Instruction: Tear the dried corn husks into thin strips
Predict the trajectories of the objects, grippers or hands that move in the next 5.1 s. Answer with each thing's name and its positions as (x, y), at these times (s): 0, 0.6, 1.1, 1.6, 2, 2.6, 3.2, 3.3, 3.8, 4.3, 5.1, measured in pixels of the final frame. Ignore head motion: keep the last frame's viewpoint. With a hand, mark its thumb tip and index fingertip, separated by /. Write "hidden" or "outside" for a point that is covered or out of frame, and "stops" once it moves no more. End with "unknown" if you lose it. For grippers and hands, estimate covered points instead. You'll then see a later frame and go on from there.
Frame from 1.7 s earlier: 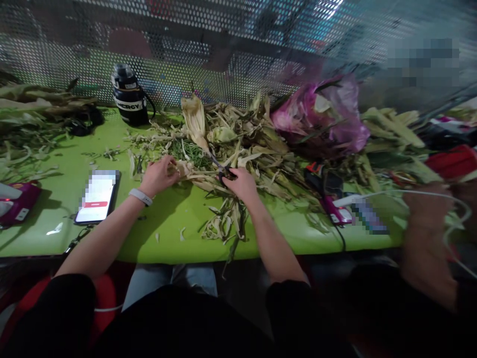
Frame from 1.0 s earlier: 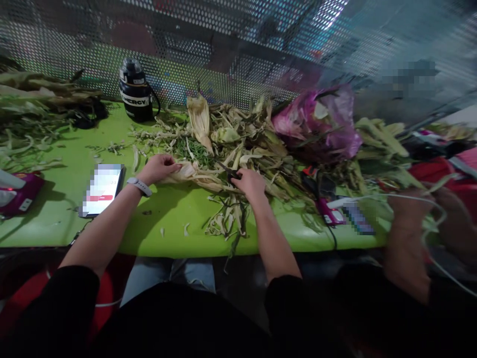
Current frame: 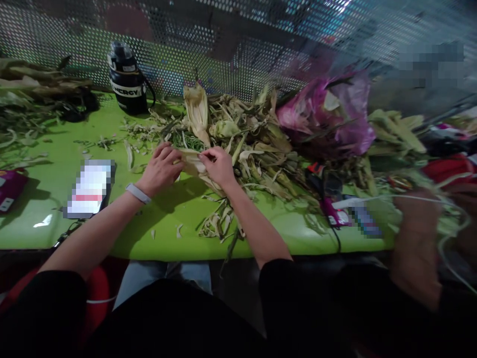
large pale dried corn husk: (194, 164) (185, 160) (182, 161) (200, 152) (202, 154) (203, 154) (205, 155) (202, 156) (198, 155) (185, 183) (193, 172)
left hand: (181, 168)/(186, 166) (176, 154)/(167, 147) (174, 147)/(171, 154) (196, 182)/(198, 169) (198, 181)/(199, 164) (196, 192)/(202, 174) (194, 181)/(196, 162) (192, 177)/(195, 168) (189, 171)/(184, 167) (190, 178)/(184, 183) (188, 171)/(186, 168)
right hand: (200, 155)/(200, 158) (194, 151)/(199, 156) (181, 165)/(185, 161) (196, 154)/(197, 152) (197, 153)/(192, 154) (190, 161)/(201, 170) (198, 152)/(201, 156) (202, 150)/(203, 153) (203, 154)/(215, 141) (183, 174)/(178, 164) (194, 159)/(203, 170)

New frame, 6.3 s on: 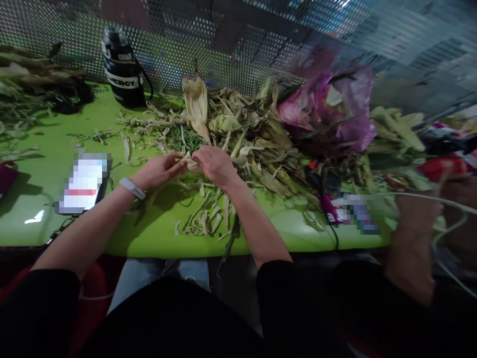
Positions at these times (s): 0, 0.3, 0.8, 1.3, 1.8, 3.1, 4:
large pale dried corn husk: (190, 163) (188, 160) (186, 166) (184, 169) (184, 171) (201, 177) (201, 174)
right hand: (194, 157)/(191, 161) (188, 164)/(190, 157) (183, 166)/(188, 166) (181, 164)/(197, 170) (191, 154)/(199, 170) (198, 162)/(206, 168) (202, 178)/(203, 193)

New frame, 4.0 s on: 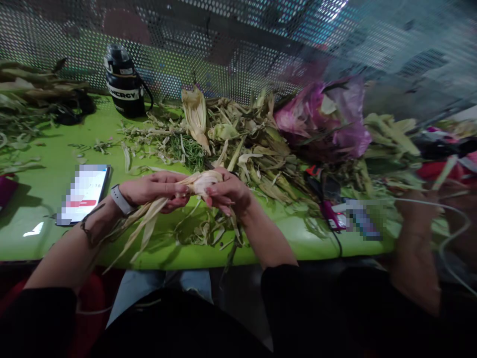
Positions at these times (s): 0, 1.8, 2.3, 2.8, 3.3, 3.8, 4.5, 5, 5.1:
large pale dried corn husk: (203, 185) (203, 167) (182, 163) (190, 174) (181, 159) (162, 138) (111, 124) (185, 153) (194, 160)
narrow tan corn husk piece: hidden (193, 117) (192, 132) stops
left hand: (188, 190)/(194, 195) (193, 133)/(183, 118) (184, 169)/(181, 167) unknown
right hand: (204, 190)/(204, 203) (212, 142)/(203, 148) (216, 140)/(206, 147) (202, 149)/(204, 156) (214, 143)/(212, 151) (214, 142)/(213, 147) (243, 134)/(238, 144) unknown

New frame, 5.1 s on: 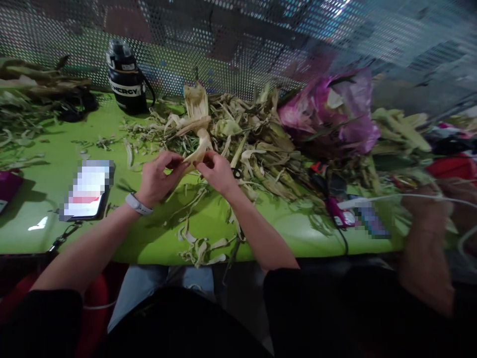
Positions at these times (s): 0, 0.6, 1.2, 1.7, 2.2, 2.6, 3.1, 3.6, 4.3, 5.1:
large pale dried corn husk: (196, 154) (181, 162) (186, 151) (200, 143) (158, 144) (194, 143) (186, 145) (187, 149) (199, 144) (188, 154)
left hand: (185, 163)/(180, 162) (173, 149)/(170, 164) (180, 171)/(175, 158) (178, 164)/(177, 165) (164, 147)/(156, 153) (174, 157)/(172, 158) (173, 159)/(164, 153) (193, 181)/(179, 146) (181, 171)/(183, 156) (183, 164)/(179, 162)
right hand: (191, 161)/(197, 161) (192, 161)/(193, 161) (200, 151)/(202, 153) (194, 171)/(185, 159) (183, 200)/(179, 195) (194, 152)/(197, 152) (194, 157)/(195, 157) (197, 154)/(199, 160) (215, 141)/(209, 145) (192, 163)/(193, 158)

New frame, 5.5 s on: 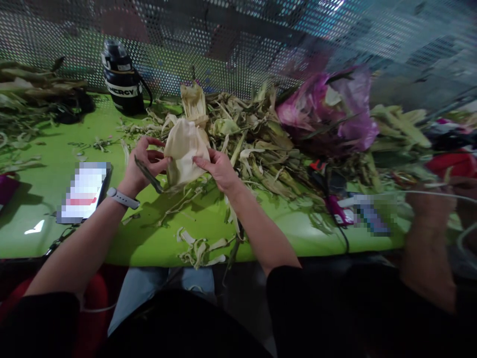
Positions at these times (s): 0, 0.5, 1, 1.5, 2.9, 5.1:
left hand: (175, 161)/(162, 147) (183, 167)/(169, 163) (183, 169)/(174, 165) (185, 172)/(172, 163) (187, 173)/(181, 167) (182, 178)/(177, 182)
right hand: (193, 159)/(194, 157) (188, 162)/(189, 160) (185, 167)/(185, 162) (189, 164)/(188, 164) (190, 170)/(186, 165) (186, 177)/(191, 179)

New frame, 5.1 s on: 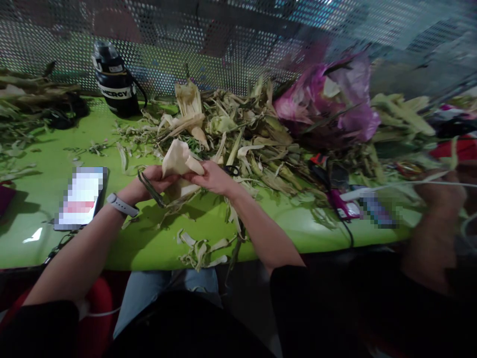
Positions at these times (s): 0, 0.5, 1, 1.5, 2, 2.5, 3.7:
large pale dried corn husk: (180, 163) (177, 165) (181, 165) (262, 123) (219, 146) (176, 168) (182, 168)
small pale corn husk piece: hidden hidden hidden (155, 159) (164, 175) stops
left hand: (179, 179)/(174, 183) (179, 177)/(172, 186) (163, 175)/(163, 176) (165, 176)/(158, 176) (170, 168)/(154, 161) (174, 156)/(168, 163) (185, 172)/(185, 173)
right hand: (183, 178)/(189, 180) (185, 178)/(184, 175) (199, 171)/(194, 168) (244, 137)/(247, 136) unknown

